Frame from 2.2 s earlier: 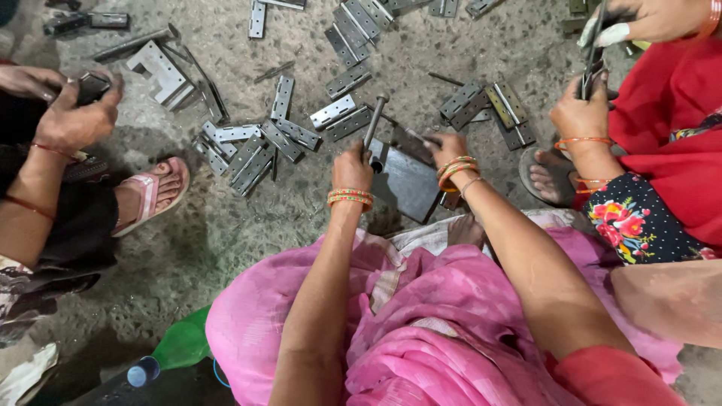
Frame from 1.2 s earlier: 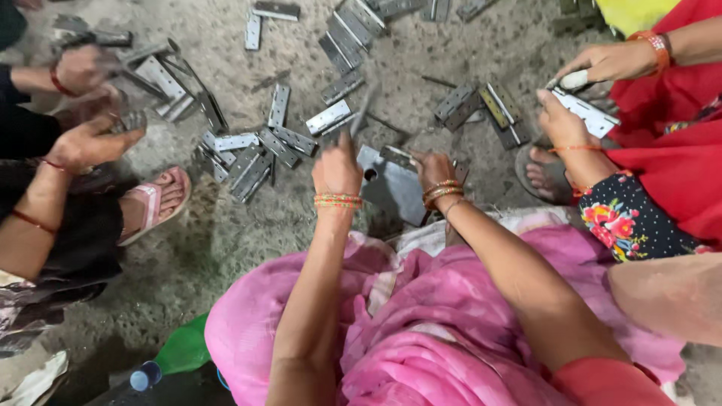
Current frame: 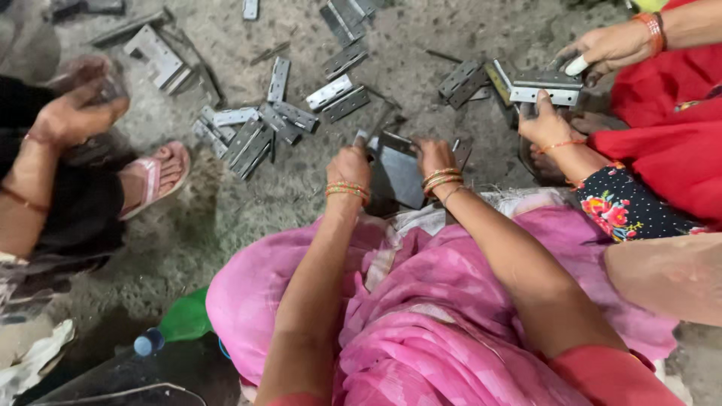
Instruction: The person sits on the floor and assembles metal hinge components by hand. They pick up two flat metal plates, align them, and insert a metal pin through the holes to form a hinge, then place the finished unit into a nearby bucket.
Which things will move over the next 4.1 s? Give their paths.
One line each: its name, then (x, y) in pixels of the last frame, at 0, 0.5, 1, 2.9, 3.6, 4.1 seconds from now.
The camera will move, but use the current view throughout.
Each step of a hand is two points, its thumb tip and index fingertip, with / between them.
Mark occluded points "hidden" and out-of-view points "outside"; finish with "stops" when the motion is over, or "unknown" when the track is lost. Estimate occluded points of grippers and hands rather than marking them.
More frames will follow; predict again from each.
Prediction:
long steel bolt: (375, 126) (343, 139) (332, 165) stops
steel hinge: (398, 143) (408, 174) (423, 202) hidden hidden hidden
left hand: (362, 151)/(361, 152) (362, 151)/(356, 148) (409, 169)/(393, 154) outside (431, 198)/(431, 185) (458, 174)/(456, 145)
right hand: (414, 144)/(410, 141) (406, 172)/(408, 162) (430, 196)/(426, 184) unknown

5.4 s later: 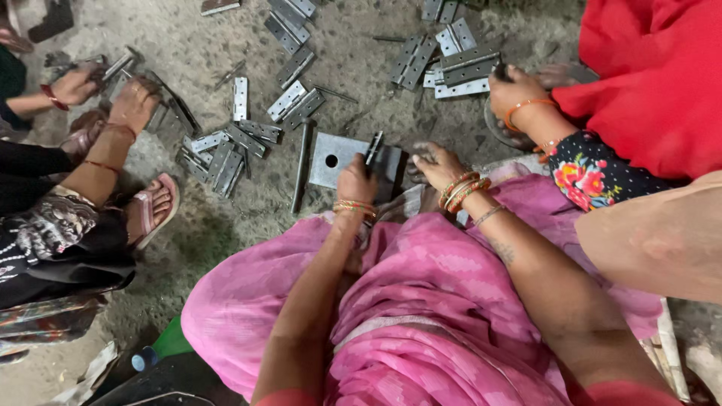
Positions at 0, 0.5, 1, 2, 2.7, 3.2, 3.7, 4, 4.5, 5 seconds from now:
long steel bolt: (301, 167) (301, 167) (301, 167) (301, 167) (299, 154) (299, 146) (318, 101) (311, 137) (334, 136) (314, 168)
steel hinge: (373, 151) (412, 148) (411, 145) (393, 159) (348, 127) (349, 141) (346, 142) (352, 144) (355, 144) (349, 150)
left hand: (376, 168)/(365, 159) (409, 172)/(398, 155) (402, 170)/(399, 159) (391, 171)/(387, 178) (283, 182)/(282, 180) (298, 165)/(292, 167) (304, 147)/(298, 140) (307, 161)/(305, 163) (322, 156)/(319, 152) (330, 183)/(332, 188)
right hand: (407, 152)/(405, 141) (403, 155)/(401, 149) (406, 158)/(402, 143) (391, 155)/(392, 158) (343, 137)/(346, 107) (359, 139)/(352, 126) (363, 137)/(356, 131) (368, 141)/(360, 133) (374, 145)/(367, 140) (366, 145)/(355, 133)

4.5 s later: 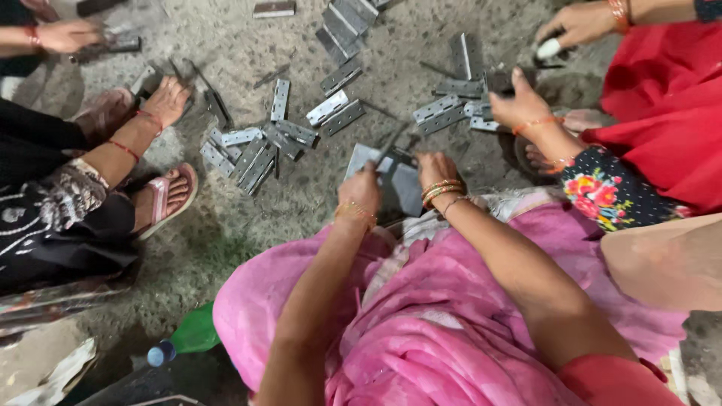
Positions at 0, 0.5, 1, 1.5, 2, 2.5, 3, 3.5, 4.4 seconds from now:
long steel bolt: (387, 147) (352, 176) (368, 158) (347, 81) (372, 139) (382, 90) (362, 121) (268, 179) (387, 165)
steel hinge: (402, 157) (399, 161) (404, 147) (399, 145) (397, 144) (392, 149) (393, 154) (393, 169) (407, 172)
left hand: (375, 163)/(371, 159) (368, 191)/(367, 198) (380, 176)/(375, 181) (352, 132)/(351, 137) (360, 157)/(357, 157) (368, 141)/(362, 130) (355, 152)/(350, 146) (344, 177)/(340, 173) (374, 195)/(368, 188)
right hand: (420, 160)/(412, 155) (416, 159)/(407, 147) (415, 146)/(410, 133) (416, 146)/(407, 132) (420, 146)/(414, 144) (418, 153)/(404, 142) (418, 160)/(403, 148) (420, 178)/(404, 164) (422, 182)/(405, 164)

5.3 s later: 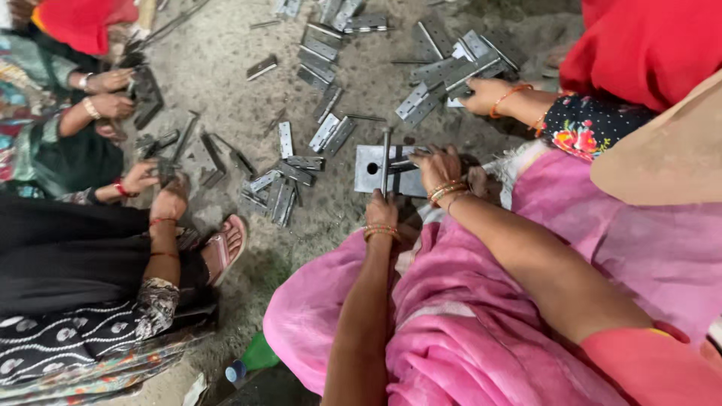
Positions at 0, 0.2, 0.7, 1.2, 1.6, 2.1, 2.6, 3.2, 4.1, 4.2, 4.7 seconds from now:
long steel bolt: (385, 161) (345, 147) (389, 163) (315, 239) (378, 159) (401, 157) (335, 156) (390, 166) (366, 160) (364, 162) (379, 145)
steel hinge: (405, 161) (402, 158) (409, 159) (400, 163) (401, 162) (405, 171) (403, 174) (425, 154) (402, 154) (400, 151) (407, 157)
left hand: (392, 184)/(384, 190) (365, 177)/(365, 186) (394, 186)/(384, 192) (359, 190)/(359, 185) (386, 179)/(382, 187) (399, 189)/(395, 195) (362, 183)/(372, 193) (383, 199)/(374, 197) (373, 183)/(368, 189) (373, 182)/(368, 188) (386, 186)/(379, 185)
right hand: (422, 161)/(407, 155) (422, 160)/(412, 155) (423, 161)/(411, 156) (423, 165)/(410, 155) (427, 175)/(412, 155) (423, 177)/(415, 162) (417, 179)/(418, 156) (429, 161)/(441, 146) (399, 154)/(397, 142) (393, 152)/(393, 139) (395, 155)/(401, 145)

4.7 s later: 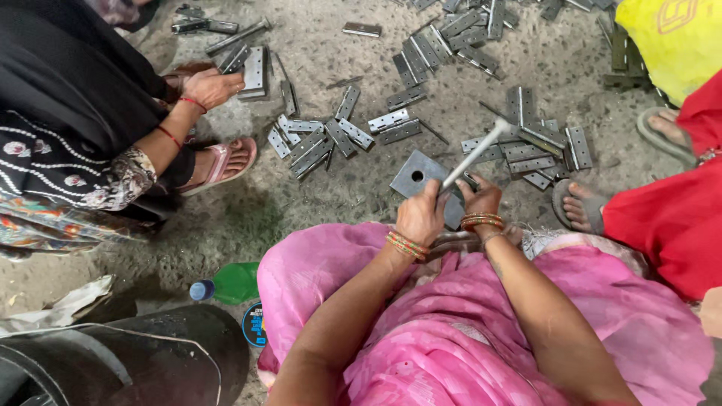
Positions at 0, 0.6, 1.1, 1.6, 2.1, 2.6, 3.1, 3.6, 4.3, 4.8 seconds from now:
long steel bolt: (472, 157) (465, 180) (387, 166) (387, 167) (387, 173) stops
steel hinge: (466, 183) (467, 188) (469, 198) (481, 215) (487, 228) (363, 238) outside hidden hidden hidden
left hand: (445, 195)/(436, 191) (442, 202)/(433, 200) (383, 181)/(381, 179) (397, 192)/(391, 188) (471, 233)/(471, 220) (348, 247)/(354, 251) (42, 381)/(50, 347) (351, 190)/(359, 191) (520, 174)/(516, 163) (536, 167)/(544, 153)
right hand: (454, 175)/(462, 169) (454, 177)/(458, 172) (472, 179)/(472, 179) (488, 203)/(488, 199) (501, 212)/(492, 211) (553, 200)/(542, 192) (551, 187)/(544, 177) (565, 189)/(562, 180) (524, 187)/(525, 183) (530, 183)/(546, 175)

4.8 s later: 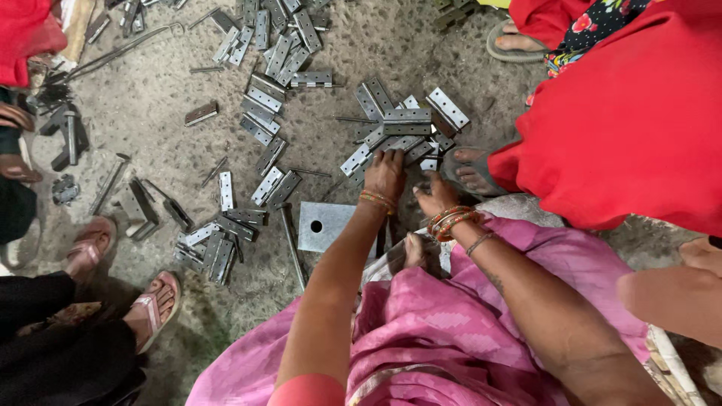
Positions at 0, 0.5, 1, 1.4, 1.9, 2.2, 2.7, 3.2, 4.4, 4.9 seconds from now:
stack of silver hinges: (397, 147) (416, 184) (417, 189) (414, 195) (412, 183) (421, 184) (433, 180) (432, 179) (429, 184) (428, 183)
steel hinge: (359, 160) (359, 160) (359, 160) (359, 160) (359, 160) (369, 153) (364, 160) (329, 201) (342, 229) (343, 229)
left hand: (404, 166)/(402, 150) (410, 212)/(407, 197) (382, 149)/(385, 125) (370, 160)/(373, 147) (378, 184)/(382, 183) (362, 161)/(353, 143) (362, 167)/(349, 152) (313, 200)/(308, 185) (326, 234)/(330, 214) (328, 236)/(329, 222)
right hand: (407, 184)/(421, 164) (405, 172)/(412, 172) (405, 177)/(412, 169) (400, 183)/(410, 175) (406, 165)/(412, 181) (412, 164)/(420, 159) (426, 156)/(440, 146) (426, 160)/(433, 147) (420, 165)/(425, 153) (419, 166)/(426, 156)

